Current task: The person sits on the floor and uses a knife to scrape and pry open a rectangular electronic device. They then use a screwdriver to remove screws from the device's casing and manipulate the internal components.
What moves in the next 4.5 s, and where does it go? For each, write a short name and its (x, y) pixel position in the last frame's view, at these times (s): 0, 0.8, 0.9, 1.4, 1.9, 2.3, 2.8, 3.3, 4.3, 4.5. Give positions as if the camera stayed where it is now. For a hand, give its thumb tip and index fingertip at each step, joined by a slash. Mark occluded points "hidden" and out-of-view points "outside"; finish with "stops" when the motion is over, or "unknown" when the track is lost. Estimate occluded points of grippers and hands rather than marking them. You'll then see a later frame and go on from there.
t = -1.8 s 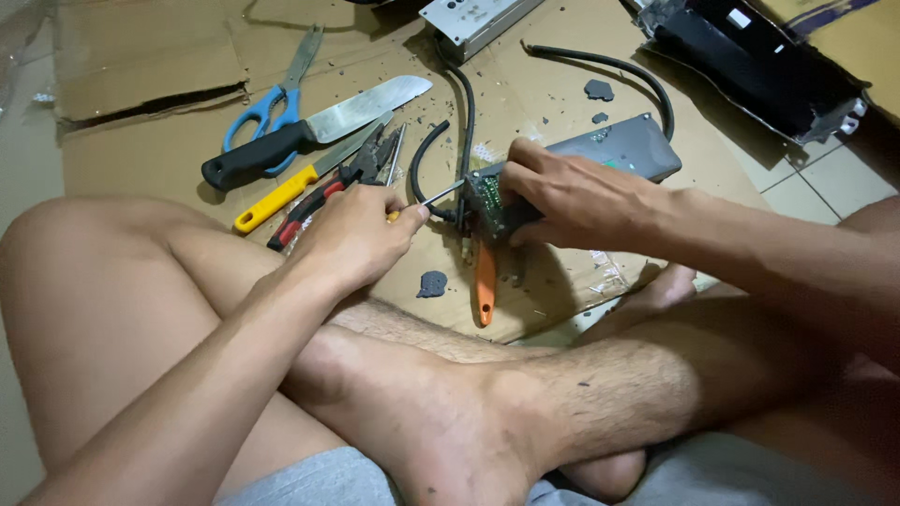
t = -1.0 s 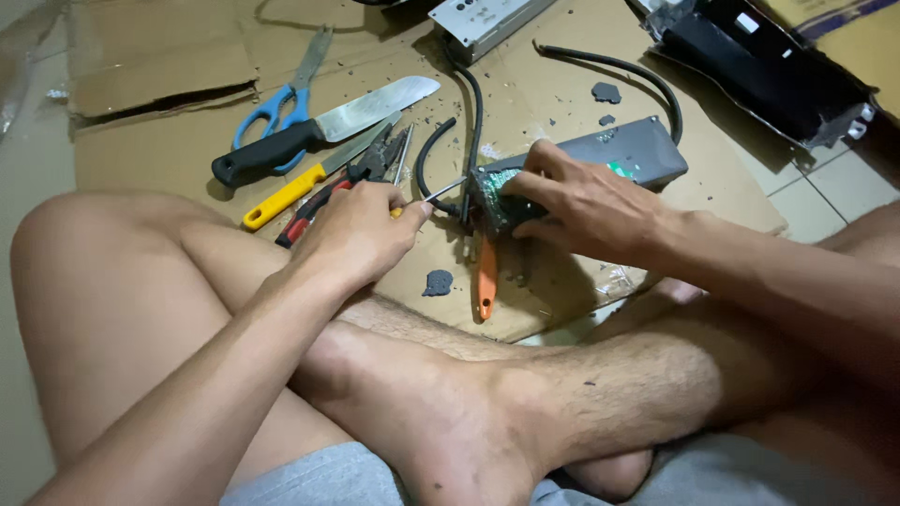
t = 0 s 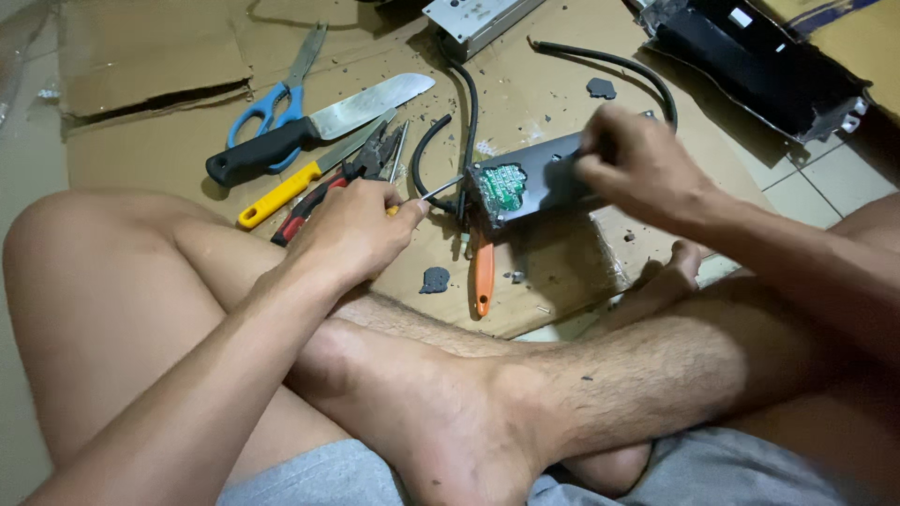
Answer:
grey rectangular electronic device with exposed green circuit board: (568, 173) (573, 171) (576, 172) (571, 169) (562, 191) (550, 218) (527, 229) (529, 226) (565, 189) (565, 189)
flathead screwdriver with amber handle: (420, 200) (422, 194) (431, 195) (440, 192) (454, 188) (435, 182) (404, 172) (429, 58) (459, 206) (447, 210)
left hand: (415, 206)/(405, 232) (423, 193)/(422, 213) (427, 200)/(425, 225) (439, 187)/(438, 197) (453, 195)/(446, 214) (471, 160)/(464, 193) (410, 171)/(345, 225) (433, 100)/outside (469, 215)/(446, 126) (475, 247)/(474, 150)
right hand: (582, 172)/(583, 158) (529, 230)/(530, 208) (528, 219)/(527, 213) (549, 231)/(548, 138) (519, 232)/(561, 172) (527, 273)/(546, 197) (492, 286)/(524, 208) (495, 282)/(521, 204) (514, 158)/(500, 115) (475, 185)/(489, 108)

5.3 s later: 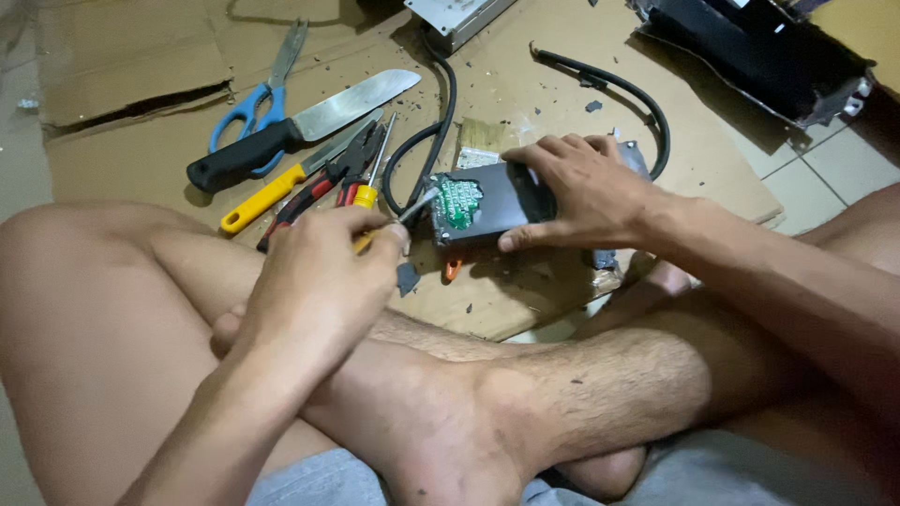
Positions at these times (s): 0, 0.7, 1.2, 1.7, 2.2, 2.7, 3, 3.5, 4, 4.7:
grey rectangular electronic device with exposed green circuit board: (534, 194) (540, 197) (541, 194) (540, 194) (540, 191) (548, 168) (540, 160) stops
flathead screwdriver with amber handle: (391, 225) (401, 206) (397, 203) (399, 199) (403, 217) (418, 185) (437, 186) (427, 207) (426, 225) (442, 232)
left hand: (392, 233)/(401, 236) (384, 201)/(382, 228) (391, 192)/(394, 239) (381, 195)/(374, 241) (388, 218)/(394, 240) (428, 195)/(413, 188) (434, 178)/(421, 188) (423, 201)/(399, 219) (428, 218)/(406, 244) (449, 222)/(427, 268)
right hand: (507, 251)/(504, 158) (493, 250)/(515, 166) (492, 251)/(512, 169) (491, 247)/(513, 165) (505, 249)/(519, 168) (594, 96)/(656, 123) (540, 141)/(603, 94) (538, 133)/(604, 65) stops

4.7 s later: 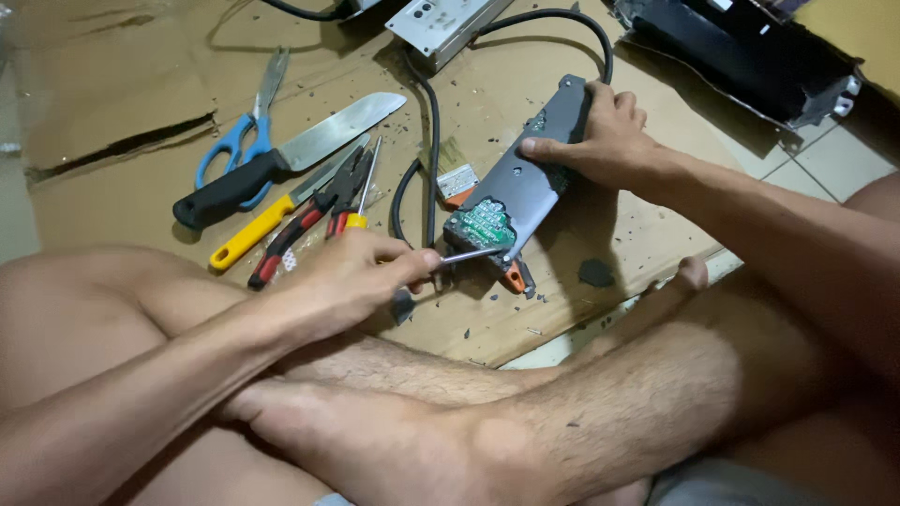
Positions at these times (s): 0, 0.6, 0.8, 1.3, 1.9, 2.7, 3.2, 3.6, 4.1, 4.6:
grey rectangular electronic device with exposed green circuit board: (526, 171) (527, 170) (537, 176) (537, 178) (538, 180) (537, 185) (541, 182) (540, 180) (543, 198) (539, 206)
flathead screwdriver with amber handle: (433, 263) (432, 260) (455, 266) (481, 274) (515, 307) (460, 291) (461, 237) (455, 230) (419, 255) (416, 286)
left hand: (439, 253)/(421, 299) (433, 270)/(406, 277) (463, 269)/(443, 293) (488, 276)/(451, 311) (530, 319)/(507, 351) (459, 320)/(452, 290) (469, 275)/(464, 258) (470, 271)/(460, 259) (437, 261)/(436, 243) (424, 297)/(431, 273)
right hand: (522, 151)/(592, 80) (524, 150)/(592, 82) (521, 146)/(590, 83) (524, 151)/(590, 81) (524, 149)/(592, 84) (537, 115)/(584, 85) (534, 123)/(551, 146) (537, 125)/(551, 147) (534, 147)/(541, 166) (520, 146)/(531, 148)

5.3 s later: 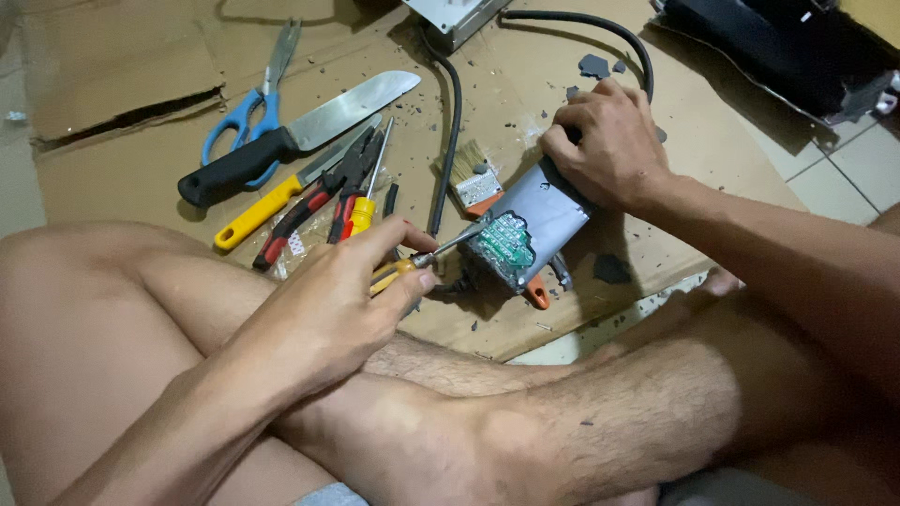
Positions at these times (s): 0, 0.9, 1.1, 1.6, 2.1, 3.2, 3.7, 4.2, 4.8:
grey rectangular electronic device with exposed green circuit board: (557, 197) (555, 196) (556, 195) (558, 193) (558, 189) (550, 187) (557, 182) (566, 170) (569, 155)
flathead screwdriver with amber handle: (418, 261) (420, 249) (421, 246) (429, 258) (425, 257) (447, 106) stops
large kitchen knife with black handle: (300, 132) (300, 132) (300, 132) (300, 132) (300, 132) (300, 132) (300, 132) (298, 134) (404, 178)
screwdriver with yellow and red handle: (364, 204) (364, 204) (364, 204) (364, 204) (364, 204) hidden (337, 209) (358, 211) (358, 211)
left hand: (427, 278)/(429, 262) (426, 264)/(433, 250) (431, 248)/(437, 250) (432, 274)/(434, 260) (438, 264)/(435, 254) (386, 232)/(383, 151) (399, 230)/(398, 256) (271, 164)/(254, 146) (397, 185)/(399, 216)
right hand: (545, 130)/(558, 143) (596, 94)/(616, 101) (616, 95)/(611, 106) (619, 87)/(608, 110) (614, 83)/(611, 103) (505, 253)/(519, 149) (535, 241)/(545, 140) (543, 214)/(578, 129) (550, 202)/(610, 141)

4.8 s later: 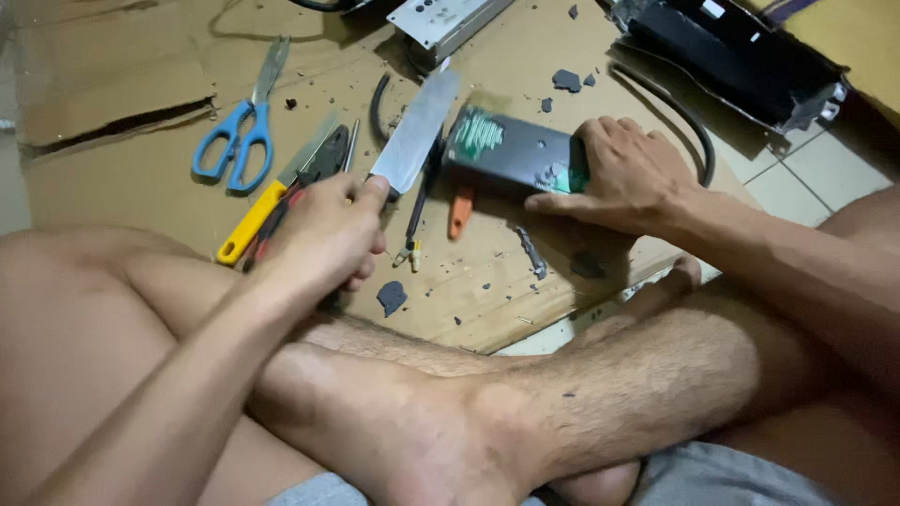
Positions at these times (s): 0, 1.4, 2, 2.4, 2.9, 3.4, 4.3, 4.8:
large kitchen knife with black handle: (390, 179) (501, 176) (486, 180) (484, 182) (463, 137) (473, 174) (440, 132) (446, 142)
left hand: (383, 182)/(385, 214) (483, 234)/(476, 209) (484, 230)/(460, 207) (496, 229)/(462, 208) (475, 187)/(454, 171) (481, 227)/(454, 216) (463, 182)/(429, 175) (468, 195)/(452, 206)
right hand: (528, 203)/(583, 148) (550, 220)/(602, 158) (549, 218)/(599, 153) (549, 216)/(598, 152) (548, 215)/(598, 150) (547, 216)/(601, 153) (547, 213)/(601, 151) (546, 215)/(595, 146)

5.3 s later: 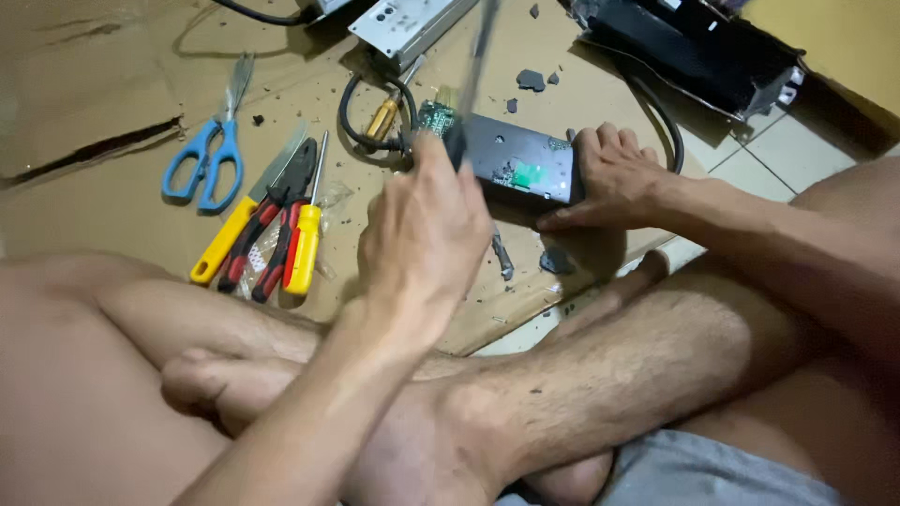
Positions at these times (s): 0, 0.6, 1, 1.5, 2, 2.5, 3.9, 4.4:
large kitchen knife with black handle: (461, 119) (475, 189) (475, 178) (471, 182) (456, 109) (460, 155) (241, 169) (241, 177)
left hand: (466, 175)/(450, 168) (476, 291)/(442, 227) (468, 252)/(442, 207) (474, 226)/(439, 210) (454, 179)/(429, 159) (461, 215)/(438, 195) (221, 160)/(224, 157) (223, 193)/(240, 195)
right hand: (537, 223)/(580, 156) (540, 231)/(586, 159) (543, 229)/(585, 158) (546, 228)/(580, 157) (538, 231)/(578, 156) (543, 229)/(581, 156) (449, 172)/(465, 114) (472, 205)/(505, 114)

